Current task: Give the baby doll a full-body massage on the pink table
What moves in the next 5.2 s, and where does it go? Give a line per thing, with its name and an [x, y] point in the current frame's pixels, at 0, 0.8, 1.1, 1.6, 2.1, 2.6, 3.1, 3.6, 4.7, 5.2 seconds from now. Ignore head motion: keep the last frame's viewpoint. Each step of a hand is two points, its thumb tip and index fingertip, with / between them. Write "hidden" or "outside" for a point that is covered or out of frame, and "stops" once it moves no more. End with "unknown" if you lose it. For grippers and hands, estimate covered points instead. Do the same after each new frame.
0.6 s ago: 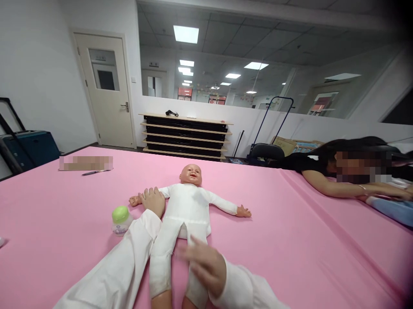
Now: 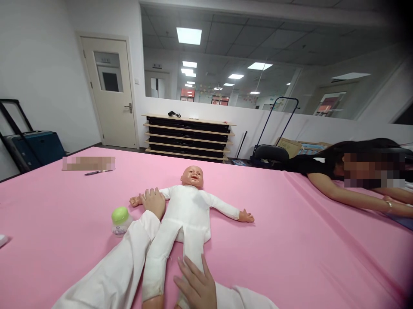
left hand: [159, 193]/[157, 190] [184, 228]/[189, 211] [174, 262]/[183, 238] [158, 267]/[175, 280] [180, 245]/[188, 227] [166, 294]/[183, 276] [172, 298]/[178, 305] [170, 295]/[174, 305] [200, 209]/[204, 199] [170, 194]/[168, 187]
right hand: [180, 285]/[174, 274] [180, 293]/[177, 282] [180, 293]/[176, 281] [181, 308]/[176, 283] outside/[174, 283] [193, 304]/[179, 279] [177, 251]/[170, 231] [175, 204]/[170, 199] [198, 203]/[197, 192] [203, 202]/[205, 194]

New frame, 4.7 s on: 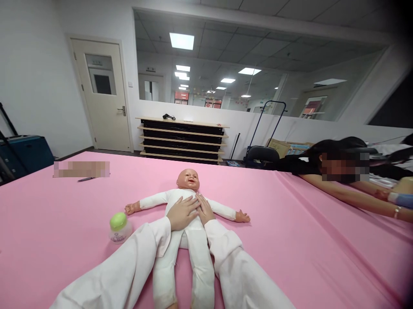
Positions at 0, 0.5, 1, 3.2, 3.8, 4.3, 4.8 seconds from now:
left hand: [199, 211]/[202, 202] [169, 198]/[166, 190] [183, 206]/[184, 196] [161, 199]/[159, 201] [164, 184]/[151, 177] [172, 187]/[168, 179] [169, 187]/[165, 179]
right hand: [196, 205]/[195, 195] [201, 204]/[202, 196] [185, 211]/[185, 197] [218, 206]/[219, 202] [219, 189]/[229, 183] [208, 188]/[209, 181] [209, 188]/[209, 181]

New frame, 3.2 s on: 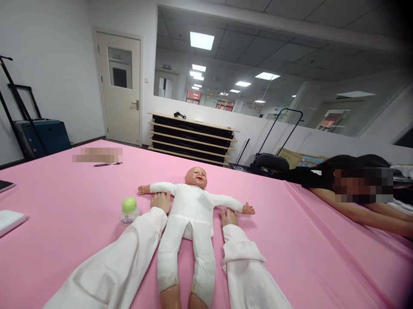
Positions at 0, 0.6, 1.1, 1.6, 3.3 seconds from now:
left hand: [169, 192]/[166, 195] [174, 179]/[161, 170] [180, 183]/[176, 175] [177, 182]/[174, 174] [171, 207]/[170, 195]
right hand: [223, 207]/[224, 204] [226, 190]/[237, 186] [215, 188]/[217, 182] [216, 188]/[217, 182] [220, 210]/[215, 208]

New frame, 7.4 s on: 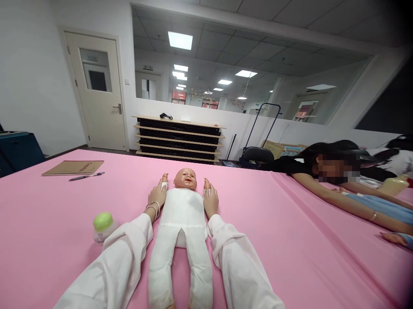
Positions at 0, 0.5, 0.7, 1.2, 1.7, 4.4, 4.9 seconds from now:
right hand: [208, 188]/[208, 180] [209, 187]/[208, 182] [210, 188]/[212, 183] [210, 197]/[218, 188] [206, 207]/[205, 203] unknown

